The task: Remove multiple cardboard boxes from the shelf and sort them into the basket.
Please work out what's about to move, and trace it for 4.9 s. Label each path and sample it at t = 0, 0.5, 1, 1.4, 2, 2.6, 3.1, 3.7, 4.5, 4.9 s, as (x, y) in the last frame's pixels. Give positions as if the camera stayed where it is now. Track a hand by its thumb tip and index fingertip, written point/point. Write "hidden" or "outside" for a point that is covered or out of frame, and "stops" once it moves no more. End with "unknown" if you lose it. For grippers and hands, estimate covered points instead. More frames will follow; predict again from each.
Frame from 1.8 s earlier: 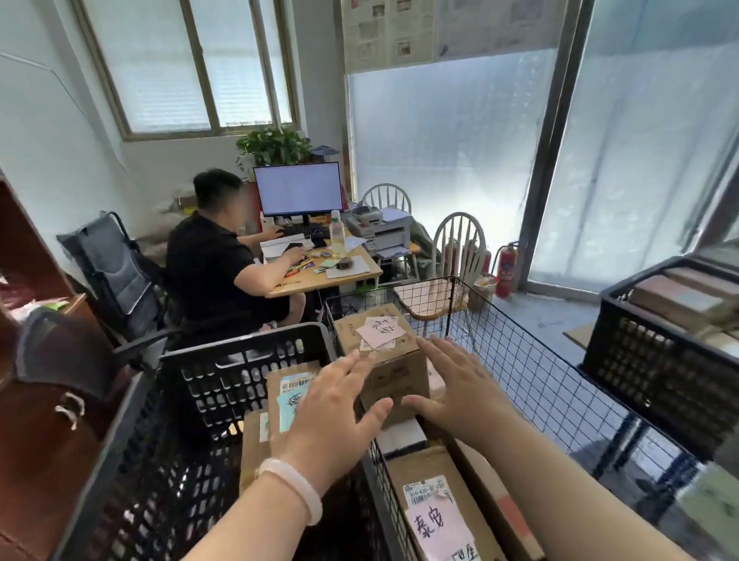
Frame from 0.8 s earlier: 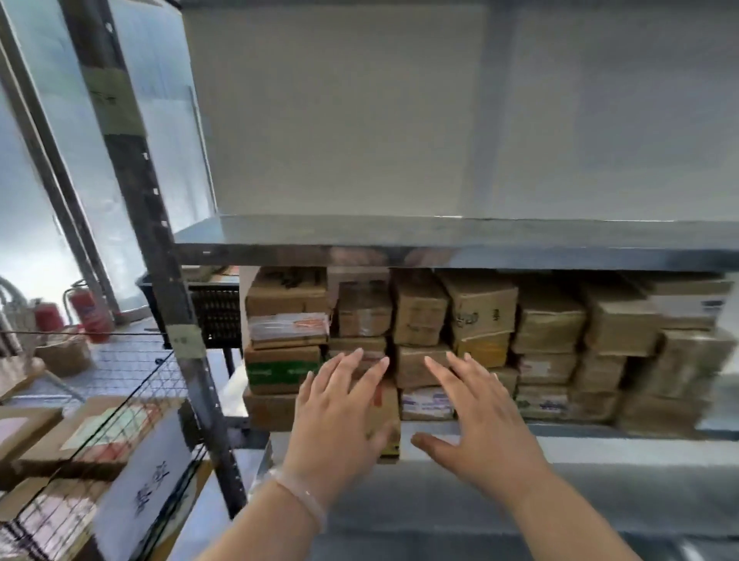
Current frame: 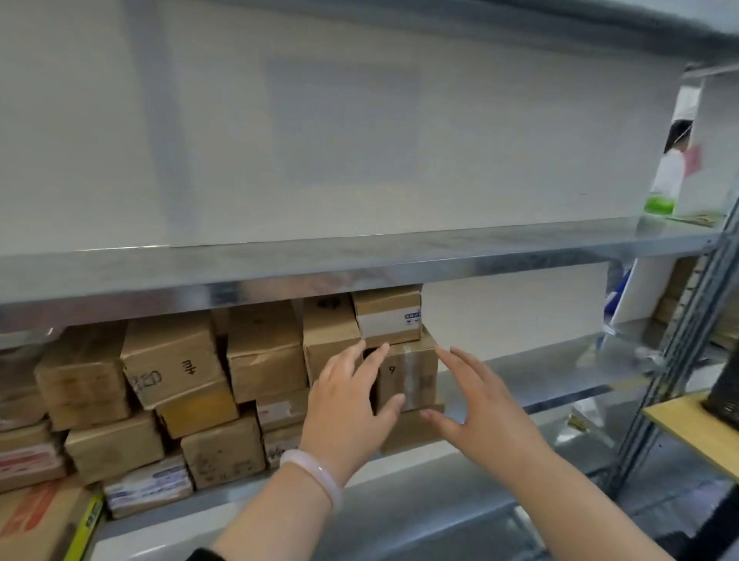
small cardboard box with white tape and pink note: (387, 315) (388, 314) (407, 315) (457, 342) (414, 409) outside hidden hidden hidden hidden
left hand: (403, 389)/(386, 335) (375, 352)/(370, 310) (369, 344)/(364, 303) (439, 353)/(406, 316) (453, 436)/(355, 393) outside unknown
right hand: (420, 408)/(436, 339) (389, 318)/(423, 286) (417, 324)/(430, 305) (471, 389)/(485, 355) (429, 497)/(426, 411) outside unknown

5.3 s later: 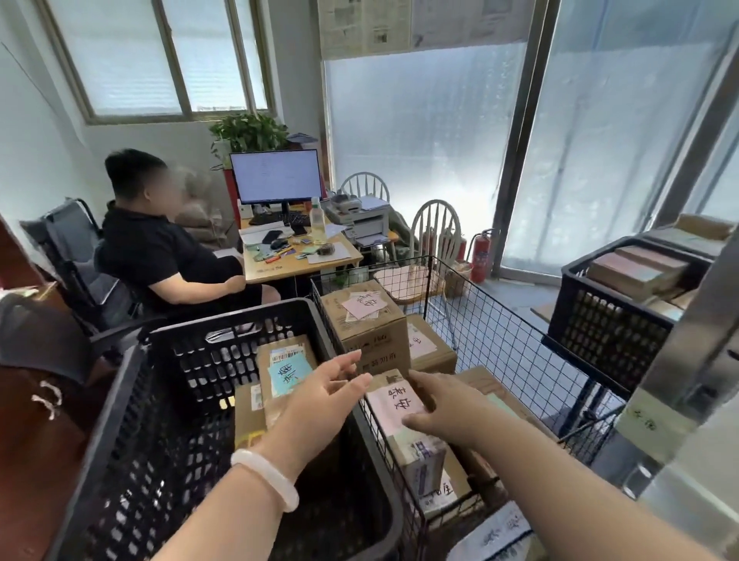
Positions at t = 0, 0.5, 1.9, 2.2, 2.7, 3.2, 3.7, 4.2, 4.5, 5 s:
left hand: (368, 370)/(363, 345) (569, 530)/(559, 414) unknown
right hand: (399, 419)/(408, 366) outside/(636, 475) unknown

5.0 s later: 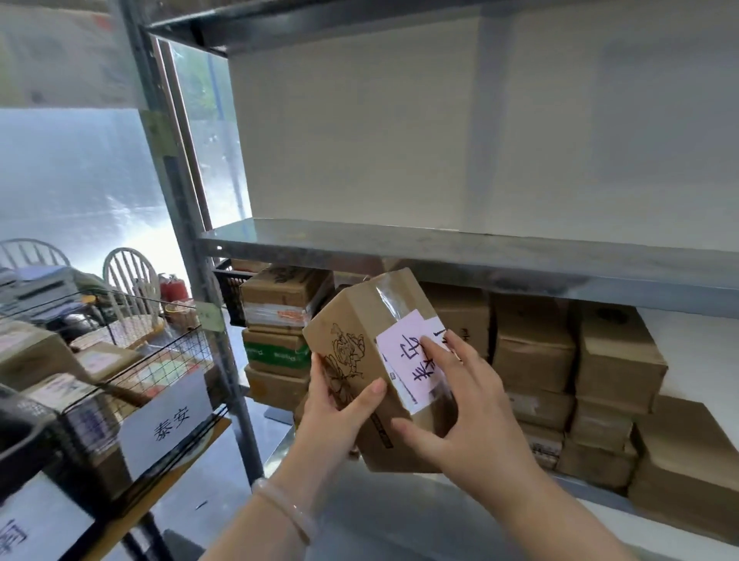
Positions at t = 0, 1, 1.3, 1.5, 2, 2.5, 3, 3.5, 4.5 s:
POP MART cardboard box with flower drawing: (387, 368) (56, 411) (56, 366) (56, 327) (92, 316) (82, 343) (89, 339) stops
left hand: (397, 388)/(330, 337) outside outside outside outside outside (5, 339)/outside (47, 357)/(39, 323) (490, 468)/(499, 395)
right hand: (391, 425)/(424, 333) outside/(62, 375) outside/(46, 329) (7, 361)/(45, 295) (61, 319)/(81, 288) (59, 343)/(70, 320) (43, 335)/(57, 313) (53, 374)/(77, 323) (514, 478)/(565, 411)

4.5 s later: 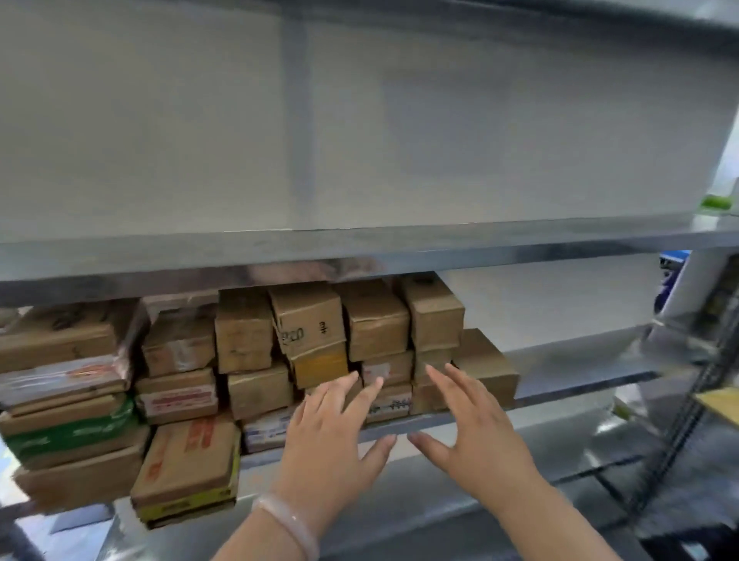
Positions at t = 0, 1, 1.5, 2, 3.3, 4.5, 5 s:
plain cardboard box with green note: (485, 368) (487, 355) (566, 344) (443, 378) (26, 466) hidden hidden
left hand: (395, 430)/(381, 366) (463, 407)/(448, 373) (544, 388)/(506, 334) (429, 418)/(372, 341) outside unknown
right hand: (408, 429)/(427, 360) (472, 373)/(496, 353) (547, 408)/(593, 353) (525, 409)/(548, 358) (97, 478)/(102, 404) unknown

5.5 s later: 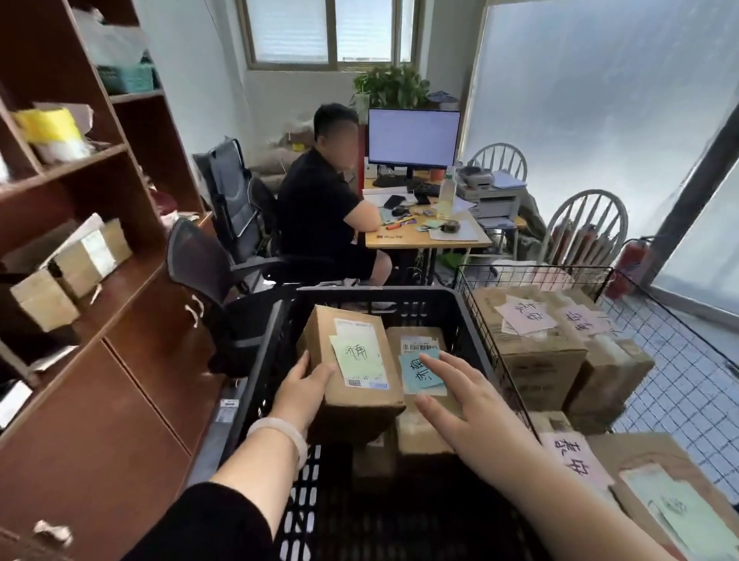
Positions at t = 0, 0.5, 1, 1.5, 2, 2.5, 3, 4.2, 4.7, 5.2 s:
plain cardboard box with green note: (352, 372) (350, 378) (337, 371) (322, 365) stops
left hand: (337, 362)/(313, 350) (344, 371)/(320, 343) (378, 386)/(337, 346) (361, 375)/(328, 342) (381, 404)/(354, 350) outside/(547, 500) unknown
right hand: (415, 392)/(419, 347) (404, 391)/(406, 353) (408, 395)/(409, 358) (405, 400)/(405, 366) (407, 426)/(421, 356) outside unknown

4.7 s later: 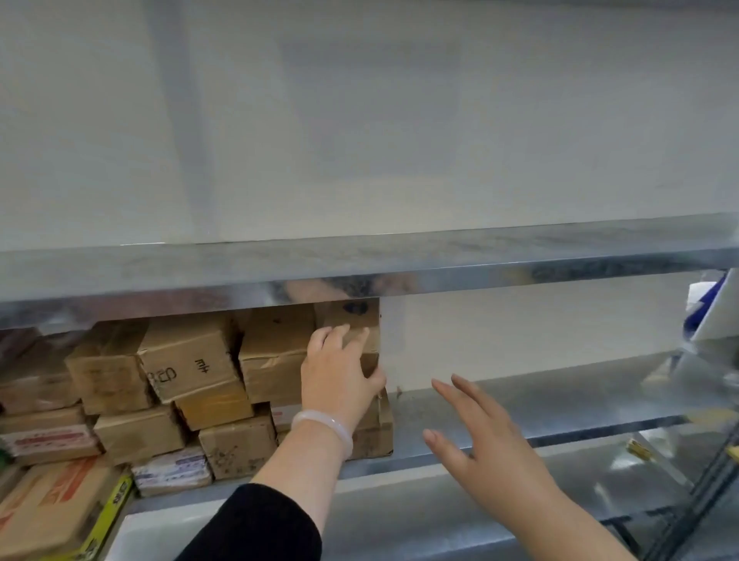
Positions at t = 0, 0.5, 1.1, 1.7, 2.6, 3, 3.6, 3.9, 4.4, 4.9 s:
long cardboard box with blue logo and pink note: (350, 332) (421, 406) outside hidden hidden hidden hidden hidden hidden hidden
left hand: (381, 360)/(363, 324) (443, 486)/(402, 424) outside unknown
right hand: (425, 427)/(431, 371) (454, 461)/(431, 413) outside/(295, 552) unknown

